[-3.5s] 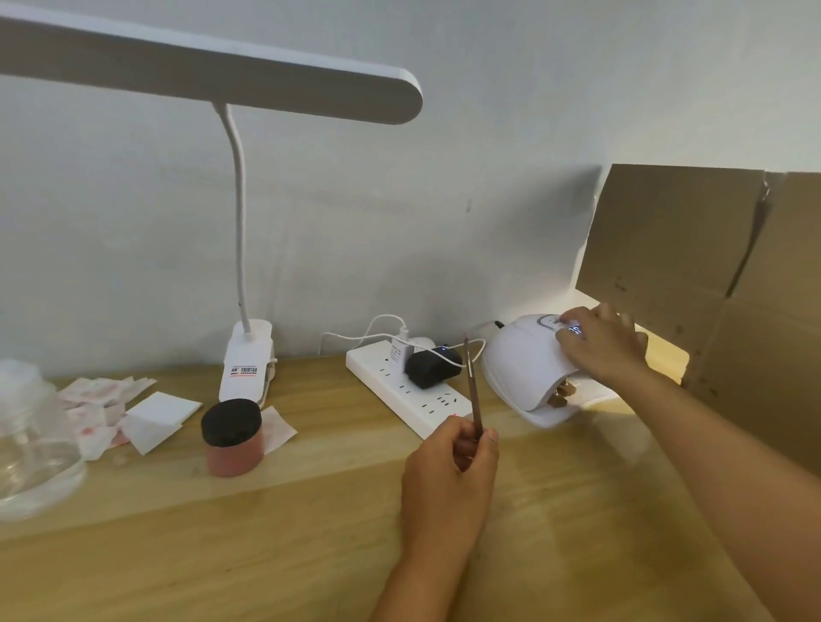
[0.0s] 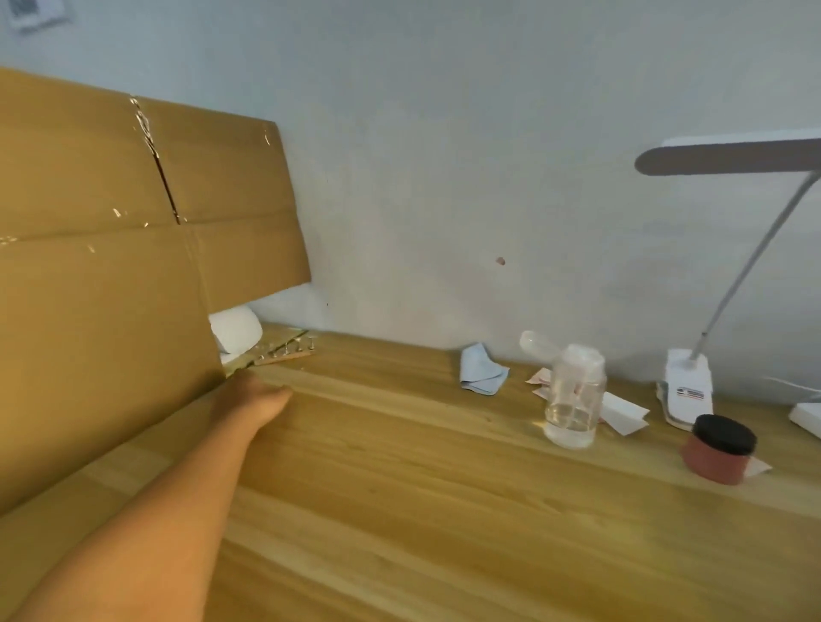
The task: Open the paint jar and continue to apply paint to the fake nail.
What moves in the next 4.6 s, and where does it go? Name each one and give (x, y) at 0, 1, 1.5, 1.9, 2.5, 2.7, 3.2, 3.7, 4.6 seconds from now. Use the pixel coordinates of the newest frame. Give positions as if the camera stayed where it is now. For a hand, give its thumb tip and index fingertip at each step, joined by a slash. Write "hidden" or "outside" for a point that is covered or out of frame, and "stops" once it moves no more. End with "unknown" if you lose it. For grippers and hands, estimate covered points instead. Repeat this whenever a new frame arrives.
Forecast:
wooden nail stand strip: hidden hidden (577, 497) (628, 518) (699, 541) (697, 544) (698, 548) (699, 549) (691, 501)
pink paint jar: (716, 458) (716, 458) (716, 458) (716, 458) (716, 458) (716, 458) (716, 458) (710, 457) (796, 549)
black jar lid: (725, 433) (725, 433) (725, 433) (725, 433) (725, 433) (725, 433) (725, 433) (726, 433) outside
fake nail on metal holder: hidden hidden (535, 457) (572, 489) (633, 511) (626, 509) (630, 506) (630, 509) (636, 477)

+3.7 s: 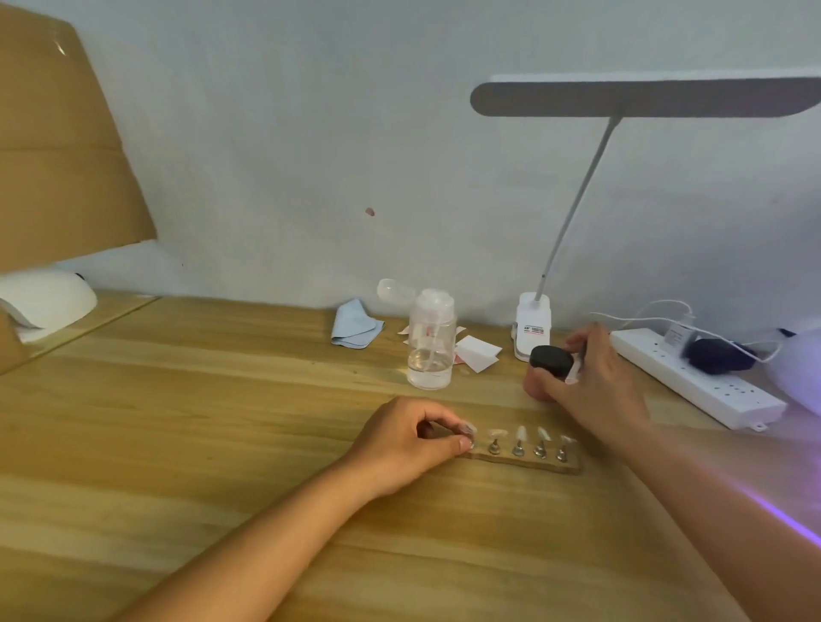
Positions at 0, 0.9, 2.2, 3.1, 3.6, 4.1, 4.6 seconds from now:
thin nail art brush: (651, 417) (639, 418) (672, 401) (682, 404) (621, 463) (565, 451) (565, 454)
wooden nail stand strip: (520, 459) (519, 420) hidden (529, 417) stops
pink paint jar: (543, 382) (589, 446) (539, 429) (467, 373) (476, 421) (482, 432) (485, 430)
black jar lid: (552, 359) (608, 426) (642, 395) (662, 420) stops
fake nail on metal holder: (470, 435) (478, 407) hidden (488, 406) stops
left hand: (469, 441)/(476, 434) (479, 420)/(463, 377) (536, 448)/(541, 412) (498, 405)/(454, 355) (503, 453)/(473, 398) (509, 461)/(477, 403) (514, 458)/(476, 402)
right hand: (529, 377)/(569, 350) (564, 438)/(618, 392) (650, 384)/(638, 380) (645, 373)/(626, 340) (555, 442)/(553, 439) (518, 441)/(516, 431) (522, 440)/(521, 432)

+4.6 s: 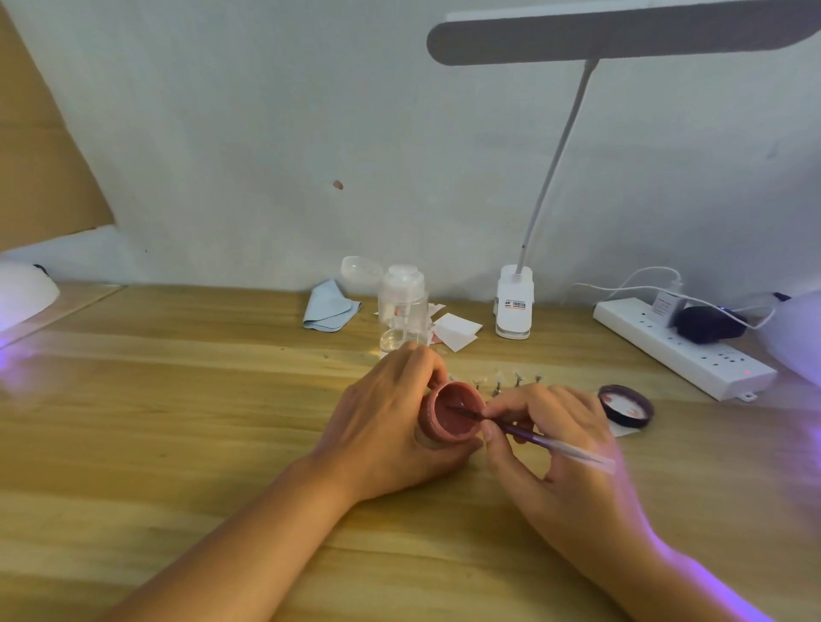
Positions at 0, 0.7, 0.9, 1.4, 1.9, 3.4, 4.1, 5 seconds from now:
thin nail art brush: (534, 437) (591, 408) (591, 398) (581, 389) (597, 394) (584, 408) (601, 399) (579, 406)
pink paint jar: (452, 414) (381, 365) stops
fake nail on metal holder: (453, 389) (453, 389) (453, 389) (451, 387) (470, 411) (474, 413) (473, 417) (467, 416)
left hand: (483, 443)/(443, 385) (408, 374)/(377, 354) (402, 378)/(357, 330) (467, 392)/(454, 379) (475, 421)/(472, 417) (480, 425)/(475, 420) (478, 428)/(477, 419) (473, 429)/(470, 419)
right hand: (488, 425)/(488, 416) (528, 390)/(519, 382) (543, 383)/(525, 374) (535, 376)/(524, 370) (538, 377)/(530, 378) (519, 400)/(522, 405) (537, 381)/(537, 389) (522, 394)/(531, 408)

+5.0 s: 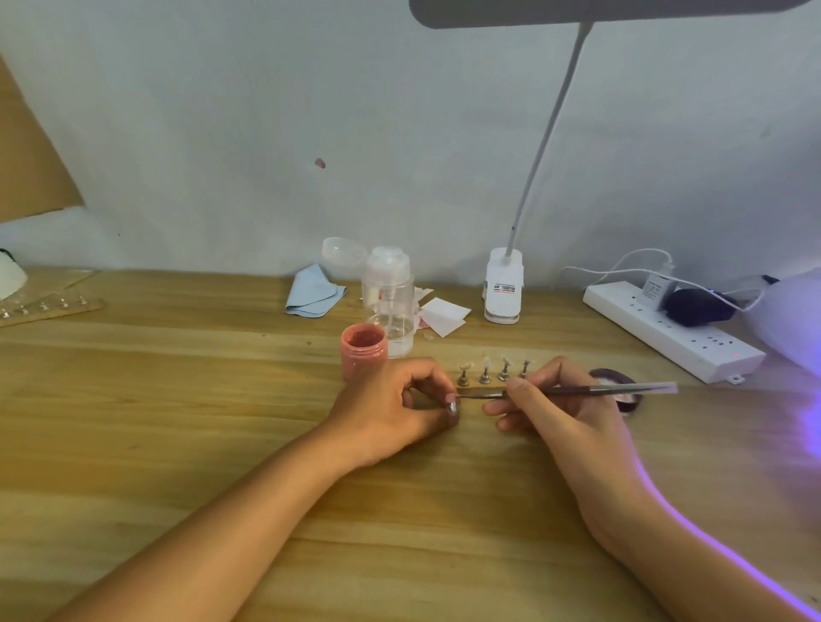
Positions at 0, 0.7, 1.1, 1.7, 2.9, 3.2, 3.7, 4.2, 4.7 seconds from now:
thin nail art brush: (568, 391) (572, 391) (570, 390) (569, 389) (418, 291) (395, 302) (562, 380) (566, 427) (574, 429)
right hand: (510, 380)/(519, 393) (513, 379)/(522, 389) (510, 381)/(518, 390) (514, 373)/(525, 395) (404, 285)/(403, 320) (377, 298)/(384, 320) (505, 362)/(514, 370) (503, 413)/(506, 410) (501, 413)/(512, 415)

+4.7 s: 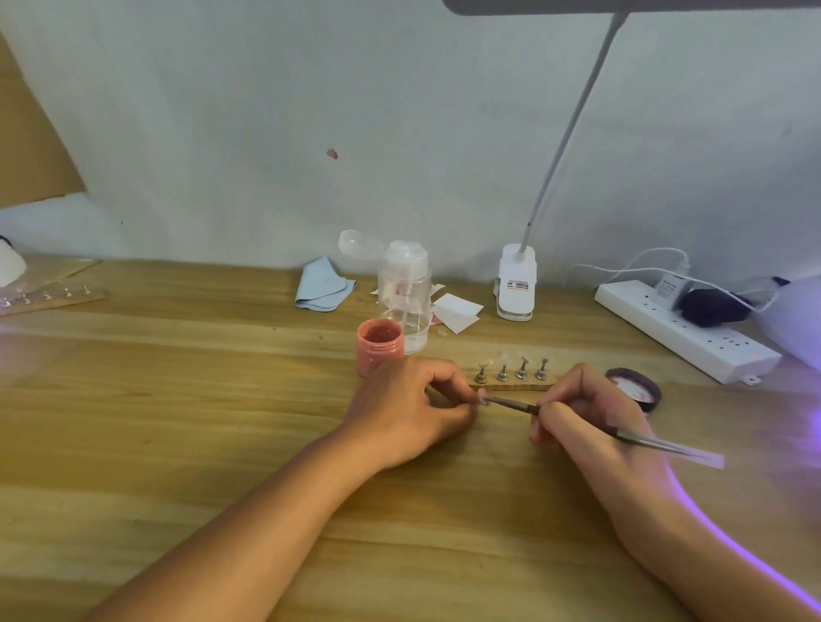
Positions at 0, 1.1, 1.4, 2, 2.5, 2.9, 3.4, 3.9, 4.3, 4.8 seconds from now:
thin nail art brush: (603, 430) (577, 409) (478, 316) (437, 294) (603, 432) (595, 438) (598, 427) (593, 439) (606, 437) (465, 305)
left hand: (481, 409)/(479, 412) (474, 400)/(481, 395) (471, 401)/(478, 398) (471, 400)/(478, 401) (469, 403)/(481, 400) (474, 405)/(481, 399) (470, 407)/(477, 397) (477, 404)/(475, 398) (479, 405)/(479, 395) (480, 405)/(478, 402)
right hand: (525, 412)/(538, 415) (514, 389)/(519, 371) (444, 323)/(441, 318) (419, 287)/(418, 300) (536, 401)/(543, 409) (524, 413)/(530, 417) (528, 394)/(537, 396) (513, 419)/(526, 410) (521, 409)/(535, 400) (427, 312)/(432, 315)

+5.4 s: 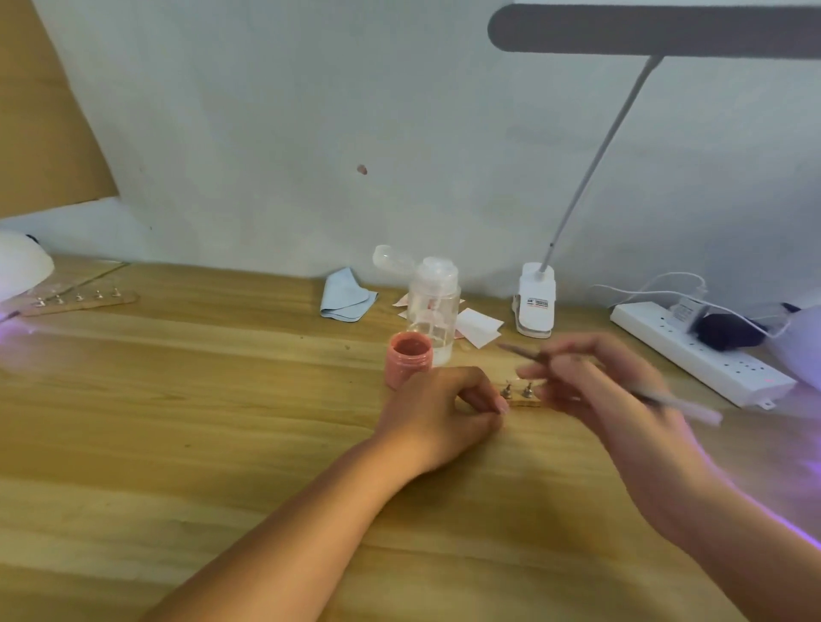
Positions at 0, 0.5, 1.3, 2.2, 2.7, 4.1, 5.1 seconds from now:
thin nail art brush: (611, 382) (626, 457) (627, 458) (646, 463) (636, 464) (635, 454) (637, 460)
right hand: (550, 364)/(542, 358) (557, 430)/(566, 437) (564, 421)/(571, 430) (571, 432)/(578, 438) (562, 433)/(569, 438) (566, 426)/(583, 440) (561, 432)/(572, 434)

